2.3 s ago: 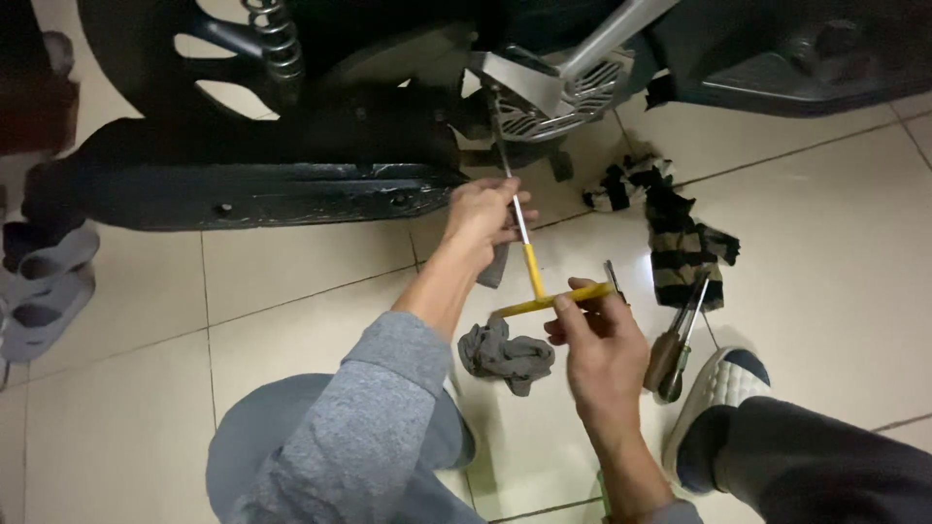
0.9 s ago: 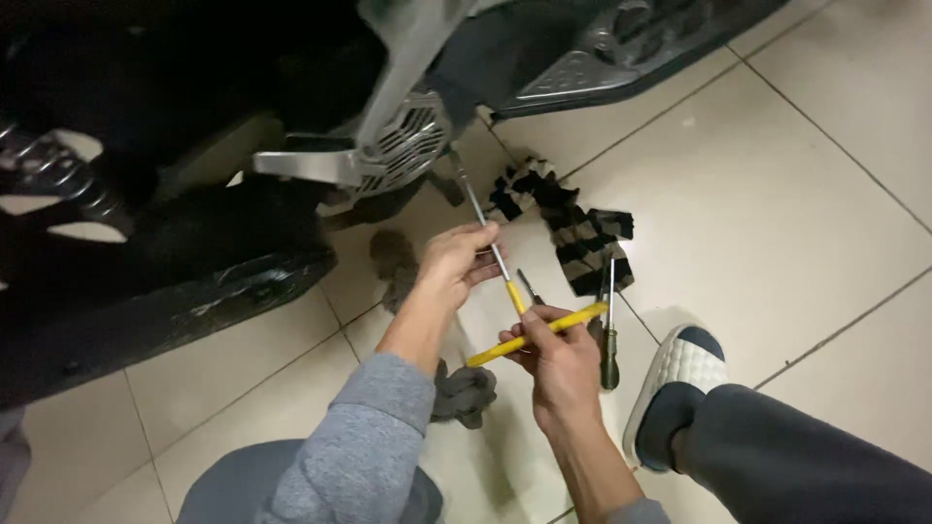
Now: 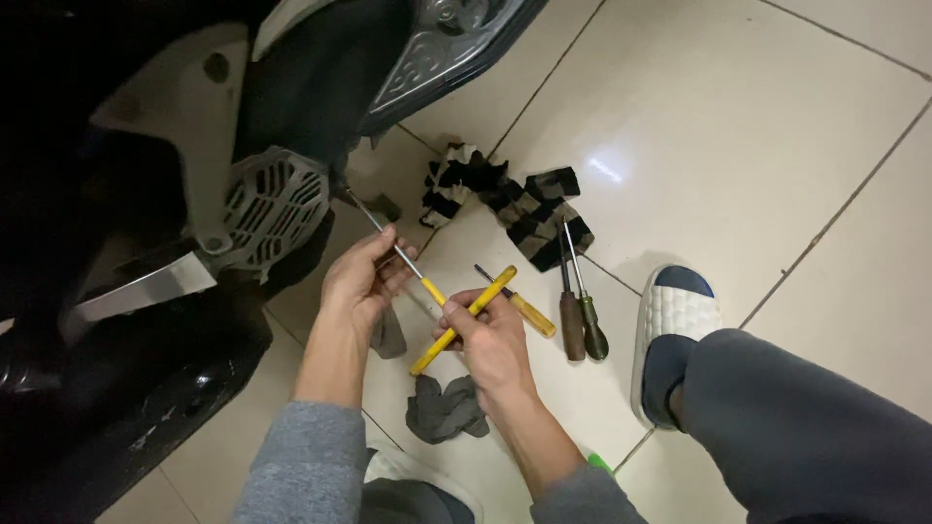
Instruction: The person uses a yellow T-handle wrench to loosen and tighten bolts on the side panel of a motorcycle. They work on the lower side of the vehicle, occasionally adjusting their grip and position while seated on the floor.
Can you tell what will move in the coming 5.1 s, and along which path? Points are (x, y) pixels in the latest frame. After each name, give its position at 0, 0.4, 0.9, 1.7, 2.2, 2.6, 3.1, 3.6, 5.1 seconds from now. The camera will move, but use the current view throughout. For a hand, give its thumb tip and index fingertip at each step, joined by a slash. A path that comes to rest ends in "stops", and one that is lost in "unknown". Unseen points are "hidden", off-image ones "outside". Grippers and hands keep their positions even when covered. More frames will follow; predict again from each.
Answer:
yellow T-handle wrench: (424, 281) (430, 274) (427, 275) (411, 281) (417, 276) (427, 250) (408, 275) (416, 266) (435, 250)
left hand: (394, 228)/(389, 233) (397, 223)/(392, 230) (390, 229)/(389, 237) (425, 287)/(454, 324) (436, 273)/(470, 317) (541, 294)/(550, 287) (421, 249)/(423, 257) (424, 236)/(431, 239) (418, 216)/(422, 220)
right hand: (446, 303)/(451, 302) (453, 291)/(456, 292) (453, 292)/(455, 295) (477, 240)/(470, 272) (466, 247)/(460, 274) (425, 224)/(432, 261) (359, 345)/(377, 321) (434, 320)/(417, 314) (451, 292)/(468, 275)

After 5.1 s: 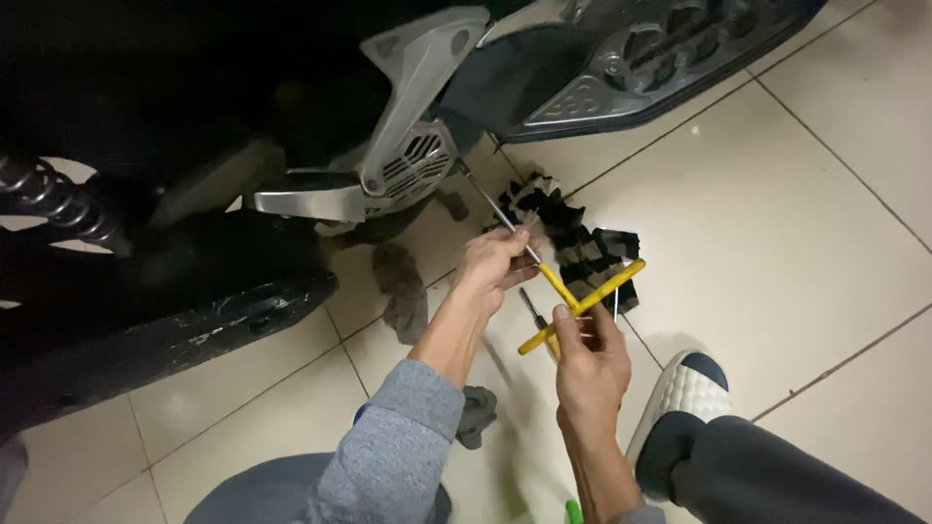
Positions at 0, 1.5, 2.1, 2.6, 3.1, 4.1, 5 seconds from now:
yellow T-handle wrench: (542, 266) (531, 271) (530, 282) (528, 281) (539, 274) (542, 272) (547, 269)
left hand: (527, 231)/(528, 235) (522, 222)/(516, 225) (509, 230)/(512, 235) (513, 228)/(507, 230) (508, 223)/(515, 221) (514, 214)/(513, 222) (505, 218)/(512, 218)
right hand: (562, 309)/(573, 299) (534, 340)/(551, 347) (574, 303)/(557, 291) (543, 342)/(550, 329) (606, 308)/(599, 293) (559, 324)/(599, 302) (600, 291)/(623, 287)

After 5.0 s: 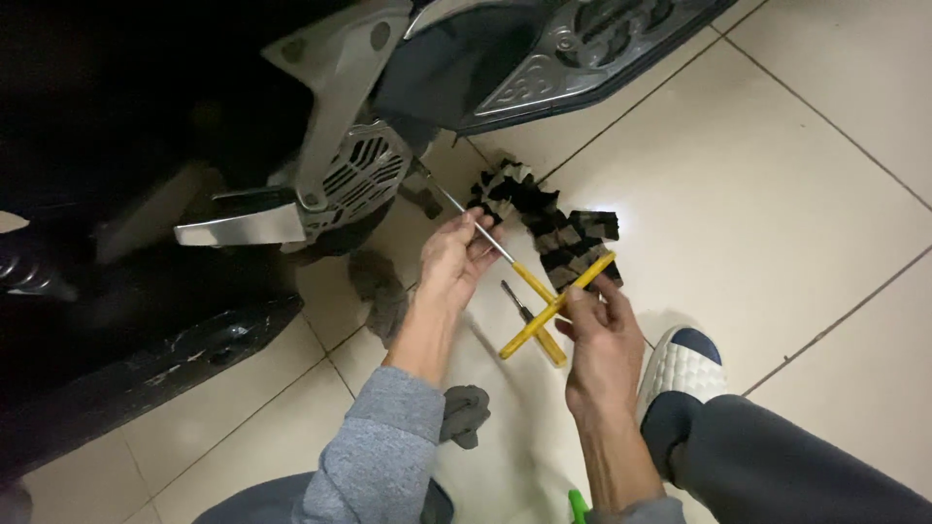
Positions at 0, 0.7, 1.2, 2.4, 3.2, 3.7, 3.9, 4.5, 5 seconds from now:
yellow T-handle wrench: (515, 265) (498, 281) (503, 280) (510, 278) (506, 284) stops
left hand: (470, 215)/(477, 214) (459, 205)/(466, 218) (454, 208)/(465, 214) (458, 210)/(456, 207) (457, 205)/(457, 209) (452, 205)/(453, 205) (441, 215)/(454, 208) (447, 200)/(449, 210) (448, 201)/(449, 207)
right hand: (567, 285)/(594, 276) (529, 339)/(523, 314) (502, 351)/(490, 334) (555, 363)/(549, 365) (550, 360)/(543, 366) (548, 359)/(539, 367) (555, 349)/(538, 360) (561, 335)/(536, 350) (589, 321)/(550, 317)

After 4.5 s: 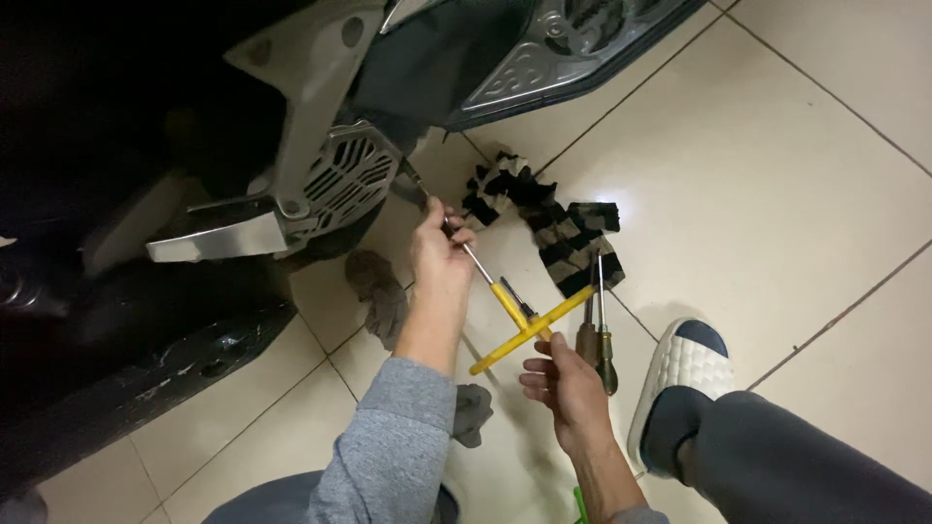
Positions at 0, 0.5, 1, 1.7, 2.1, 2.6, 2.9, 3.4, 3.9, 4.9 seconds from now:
yellow T-handle wrench: (494, 285) (493, 286) (491, 288) (485, 295) (490, 290) (488, 293) (494, 289) (496, 298) (501, 320) (520, 327)
left hand: (437, 196)/(440, 207) (438, 197)/(439, 204) (435, 198)/(439, 205) (426, 202)/(434, 200) (432, 195)/(434, 203) (428, 204)/(432, 201) (428, 193)/(434, 202) (438, 201)/(440, 206) (454, 215)/(456, 226) (406, 163)/(410, 158)
right hand: (558, 333)/(533, 349) (586, 319)/(546, 315) (594, 332)/(560, 341) (567, 321)/(536, 320) (574, 315)/(539, 300) (604, 313)/(544, 302) (542, 331)/(532, 326) (539, 315)/(526, 314) (508, 343)/(503, 334) (523, 347)/(524, 346)

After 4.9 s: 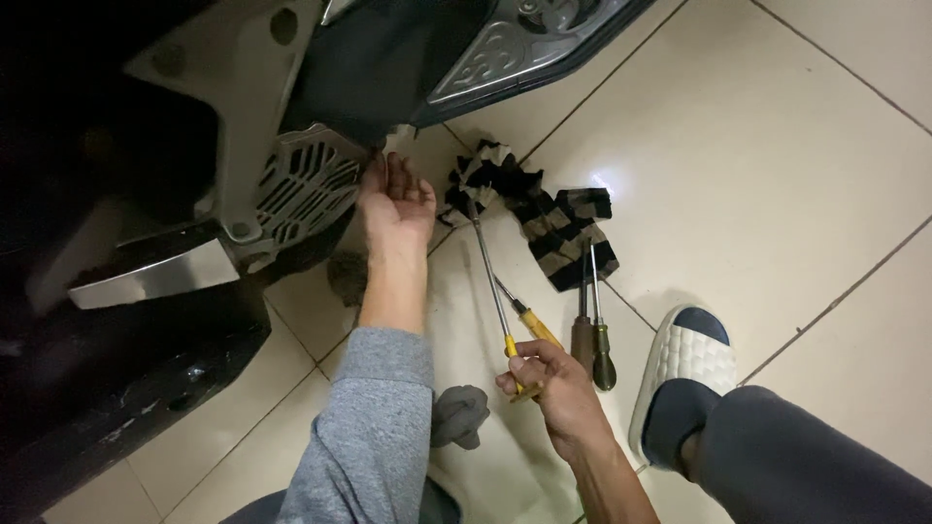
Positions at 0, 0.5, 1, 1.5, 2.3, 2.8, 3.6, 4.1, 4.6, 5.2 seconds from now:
yellow T-handle wrench: (508, 336) (508, 338) (506, 339) (506, 340) (510, 335) (475, 337) (445, 298) (439, 300) (463, 270) (426, 324)
left hand: (375, 165)/(380, 158) (376, 170)/(384, 170) (381, 175)/(382, 157) (384, 170)/(379, 155) (383, 171)/(377, 160) (353, 183)/(377, 169) (314, 141)/(322, 143) (375, 191)/(361, 208) (381, 183)/(386, 177) (363, 174)/(375, 171)
right hand: (513, 358)/(514, 356) (511, 359)/(512, 355) (511, 362)/(510, 358) (510, 360)/(510, 357) (518, 361)/(514, 351) (493, 369)/(480, 352) (463, 325)/(445, 326) (450, 337)/(448, 311) (575, 417)/(551, 444) outside/(411, 466)

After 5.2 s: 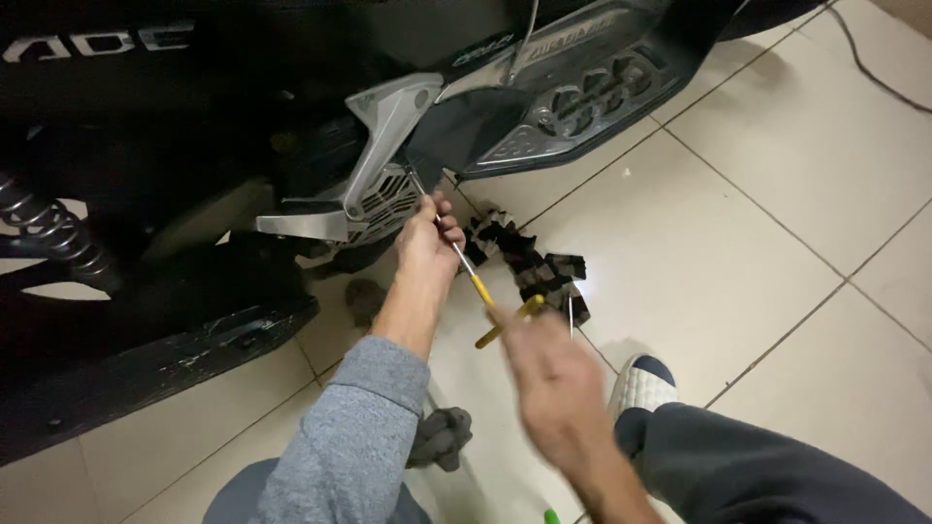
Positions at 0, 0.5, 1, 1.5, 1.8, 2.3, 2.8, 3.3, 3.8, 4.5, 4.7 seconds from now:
left hand: (427, 196)/(438, 194) (423, 183)/(441, 184) (434, 205)/(464, 209) (429, 191)/(465, 197) (427, 189)/(461, 194) (420, 182)/(452, 183) (419, 182)/(444, 184) (417, 175)/(448, 178) (414, 171)/(444, 175) stops
right hand: (508, 334)/(487, 314) (510, 328)/(498, 301) (553, 292)/(539, 310) (511, 312)/(475, 335) (535, 330)/(528, 281) (537, 343)/(530, 293) (538, 343)/(539, 287) (538, 353)/(536, 283) (540, 354)/(541, 279) (495, 391)/(457, 323) (509, 388)/(499, 333)

